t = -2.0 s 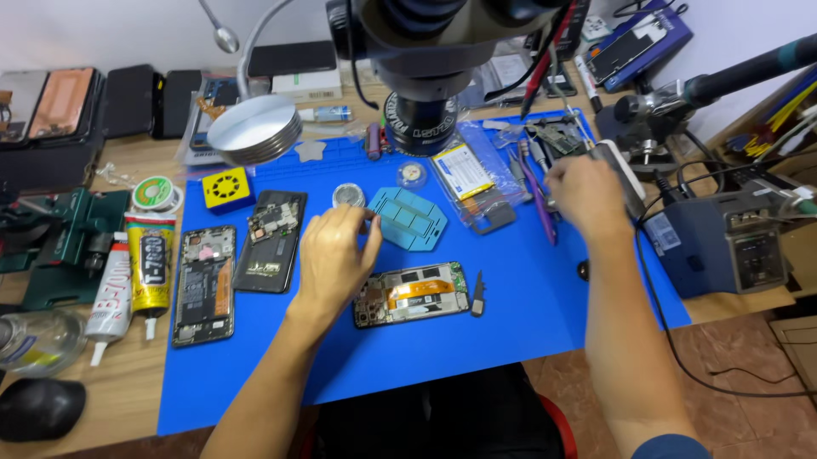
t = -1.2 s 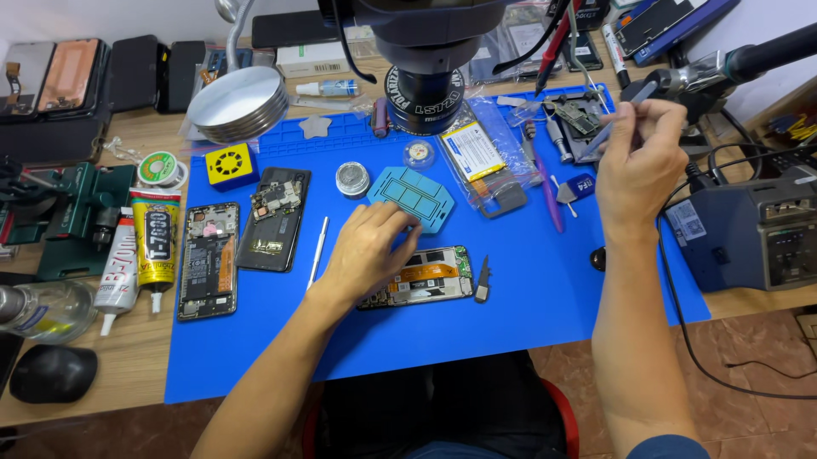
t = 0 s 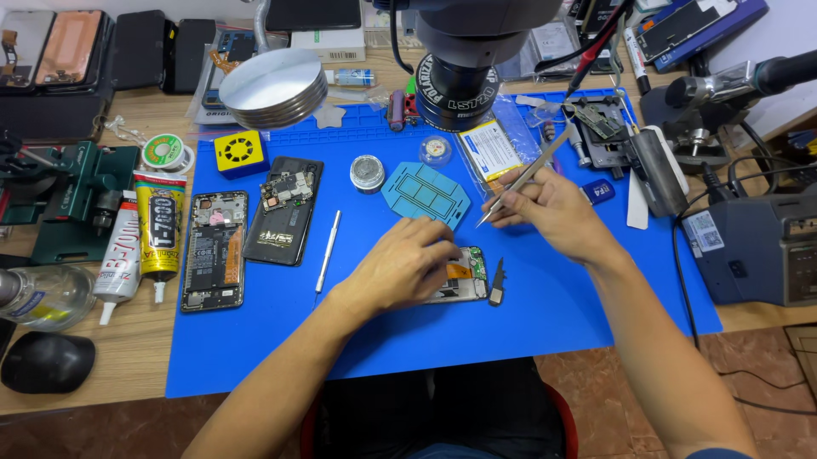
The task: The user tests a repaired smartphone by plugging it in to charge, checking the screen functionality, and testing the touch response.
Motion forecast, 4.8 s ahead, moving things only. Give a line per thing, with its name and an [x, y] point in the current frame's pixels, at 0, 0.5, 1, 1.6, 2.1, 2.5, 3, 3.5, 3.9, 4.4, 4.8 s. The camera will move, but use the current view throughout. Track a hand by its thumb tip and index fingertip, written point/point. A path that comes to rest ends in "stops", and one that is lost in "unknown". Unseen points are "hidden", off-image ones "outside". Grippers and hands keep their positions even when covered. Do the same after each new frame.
metal tweezers: [526, 176] [516, 194] [512, 195] [511, 196] [512, 194] [512, 195] [512, 195] [512, 194] [514, 194] [572, 285] [527, 342]
left hand: [446, 270]/[449, 269] [450, 282]/[465, 277] [448, 284]/[468, 277] [449, 285]/[468, 277] [448, 287]/[468, 277] [448, 286]/[468, 277] [448, 287]/[468, 277] [461, 295]/[472, 276] [462, 292]/[476, 271] [461, 277]/[473, 263] [460, 276]/[472, 261]
right hand: [502, 201]/[500, 187] [495, 217]/[495, 203] [491, 224]/[491, 208] [489, 224]/[490, 209] [489, 224]/[491, 210] [489, 223]/[490, 210] [489, 223]/[491, 211] [489, 223]/[491, 211] [490, 222]/[492, 210] [529, 276]/[536, 267] [498, 326]/[504, 318]

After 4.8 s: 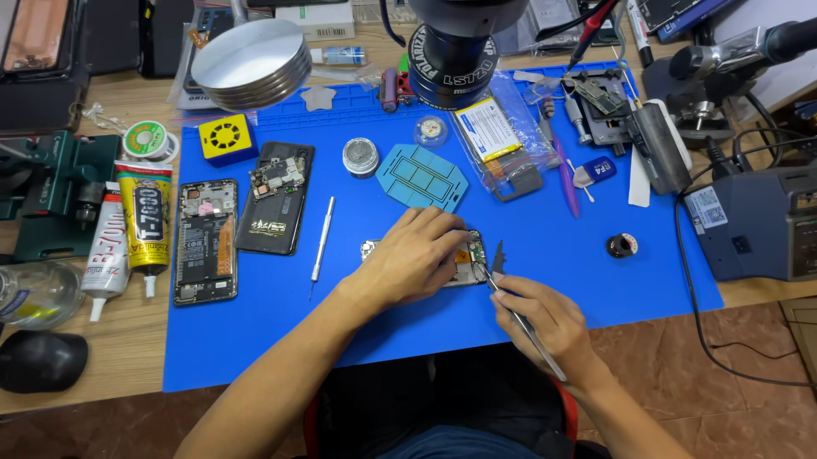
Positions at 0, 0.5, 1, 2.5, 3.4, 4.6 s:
metal tweezers: [526, 326] [523, 326] [521, 325] [533, 308] [507, 174] [495, 193]
left hand: [457, 261]/[468, 245] [459, 264]/[473, 252] [463, 267]/[479, 253] [447, 253]/[468, 235] [447, 258]/[448, 256] [439, 209]/[443, 204]
right hand: [496, 311]/[502, 303] [496, 310]/[498, 303] [494, 309]/[495, 300] [507, 296]/[512, 288] [491, 190]/[486, 183] [505, 183]/[506, 164]

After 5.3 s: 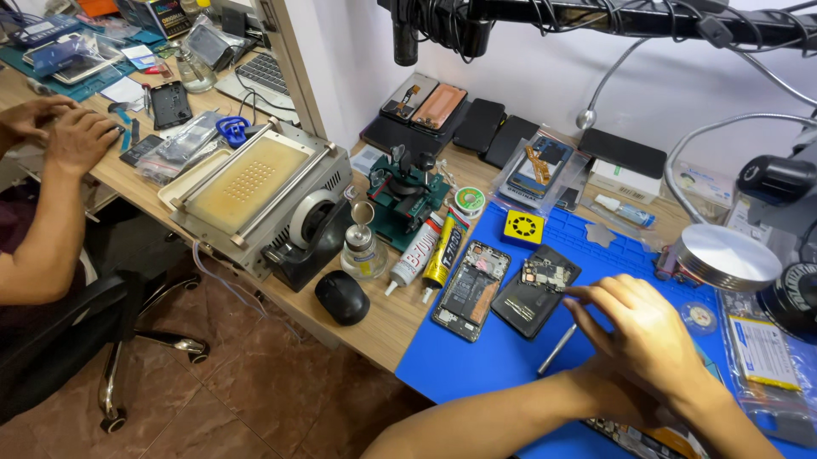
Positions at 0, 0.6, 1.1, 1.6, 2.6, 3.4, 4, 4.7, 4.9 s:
black smartphone with yellow wallpaper: [479, 125] [479, 125] [483, 124] [529, 101] [583, 237] [574, 234] [579, 238] [558, 241] [561, 244]
left hand: [676, 419]/[696, 368] [646, 370]/[639, 349] [625, 314]/[595, 321] [625, 315]/[600, 318] [602, 257]/[586, 204] [586, 244]/[568, 204] [578, 230]/[562, 211] [526, 202]/[595, 222] [535, 207]/[588, 217]
right hand: [568, 317]/[572, 300] [512, 210]/[519, 197] [463, 160]/[474, 122] [557, 102]/[543, 111] [620, 273]/[603, 251] [598, 276]/[596, 252] [613, 266]/[588, 255] [565, 302]/[565, 275] [582, 261]/[563, 278]

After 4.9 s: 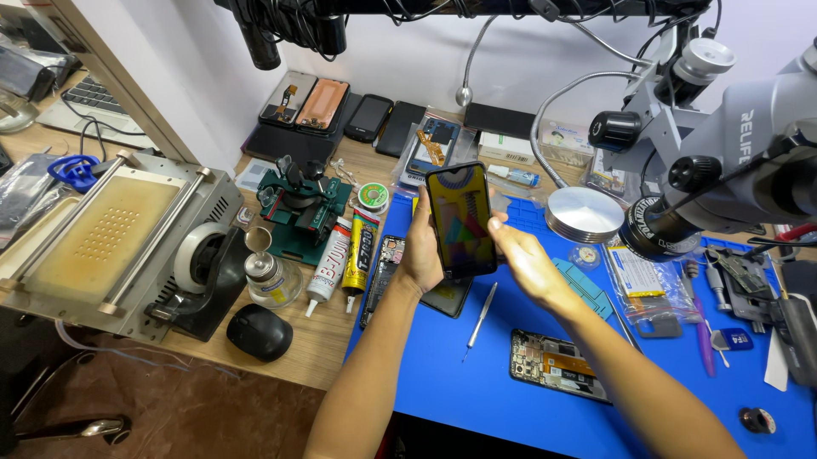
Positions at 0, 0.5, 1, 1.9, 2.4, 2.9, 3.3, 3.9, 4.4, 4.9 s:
black smartphone with yellow wallpaper: [461, 219] [459, 221] [447, 219] [513, 241] [512, 250] [474, 261] [465, 239] [455, 241] [463, 231] [500, 244]
copper-backed phone screen panel: [322, 103] [322, 103] [322, 103] [323, 106] [326, 119] [369, 111] [441, 171] [481, 224] [476, 222] hidden
left hand: [426, 192]/[476, 190] [424, 193]/[483, 194] [409, 201]/[465, 197] outside outside [176, 217]/[189, 195] [422, 212]/[462, 204] [428, 210]/[475, 207] [450, 209]/[492, 209] [488, 228]/[487, 217]
right hand: [481, 232]/[470, 250] [501, 239]/[494, 238] [497, 234]/[504, 201] [324, 138]/[320, 112] [326, 146]/[345, 135] [379, 128]/[382, 126] [461, 211]/[463, 180] [497, 271]/[506, 229] [482, 271]/[490, 237] [527, 266]/[499, 262]

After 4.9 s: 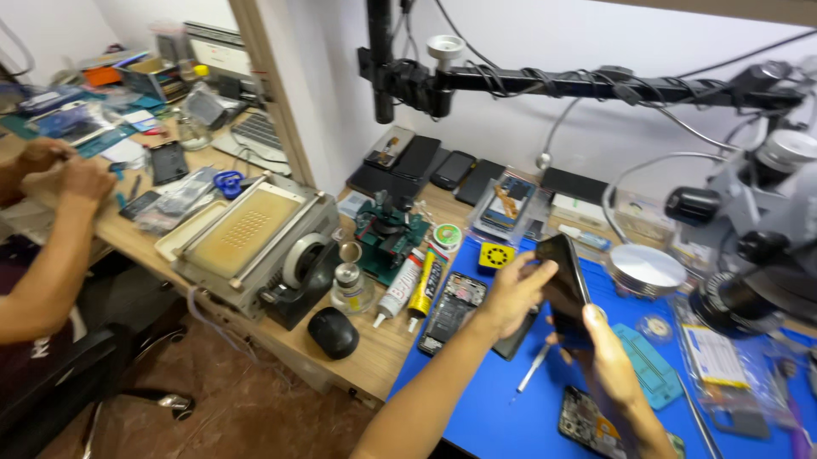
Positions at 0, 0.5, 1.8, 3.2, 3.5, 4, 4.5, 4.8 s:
black smartphone with yellow wallpaper: [566, 291] [571, 323] [549, 358] [545, 362] [542, 369] [536, 369] [528, 383] [532, 363]
copper-backed phone screen panel: hidden hidden [650, 394] [631, 374] [638, 376] [651, 371] outside [650, 437]
left hand: [554, 273]/[555, 265] [547, 332]/[543, 310] [518, 345]/[565, 341] [518, 349]/[553, 333] [516, 348]/[558, 341] [515, 351]/[562, 355] [512, 356]/[550, 380] [506, 344]/[552, 342]
right hand: [590, 315]/[562, 309] [596, 356]/[565, 337] [646, 421]/[654, 385] [622, 419]/[630, 376] [623, 412]/[644, 373] [634, 427]/[637, 368] outside/[619, 424] outside/[636, 408]

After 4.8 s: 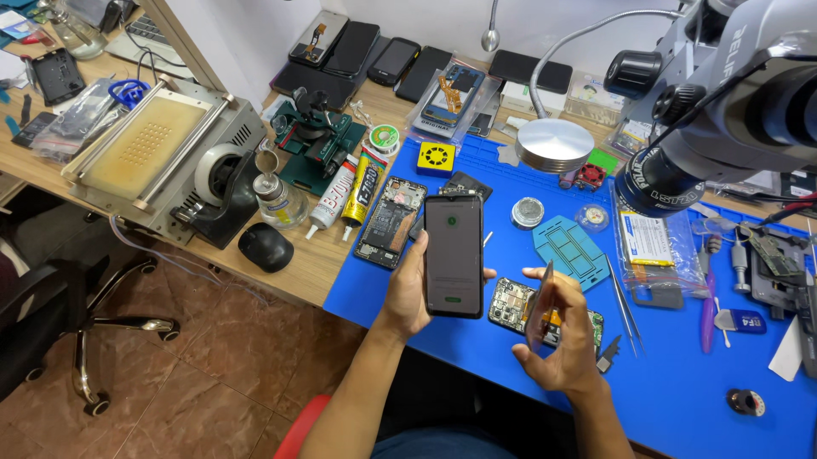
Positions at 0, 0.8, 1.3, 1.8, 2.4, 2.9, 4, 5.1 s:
black smartphone with yellow wallpaper: [453, 255] [451, 230] [451, 232] [451, 231] [448, 230] [454, 232] [441, 229] [456, 247]
copper-backed phone screen panel: [541, 310] [456, 356] [453, 353] [445, 349] [449, 347] [442, 343] [524, 282] [539, 237]
left hand: [426, 238]/[475, 233] [419, 214]/[471, 207] [420, 218]/[472, 214] [420, 218]/[470, 214] [417, 217]/[469, 210] [424, 220]/[470, 215] [411, 219]/[454, 213] [450, 246]/[448, 215]
right hand: [515, 357]/[545, 287] [462, 388]/[467, 323] [460, 387]/[463, 321] [454, 385]/[456, 318] [458, 383]/[462, 317] [451, 379]/[453, 314] [503, 325]/[543, 267] [525, 266]/[548, 230]

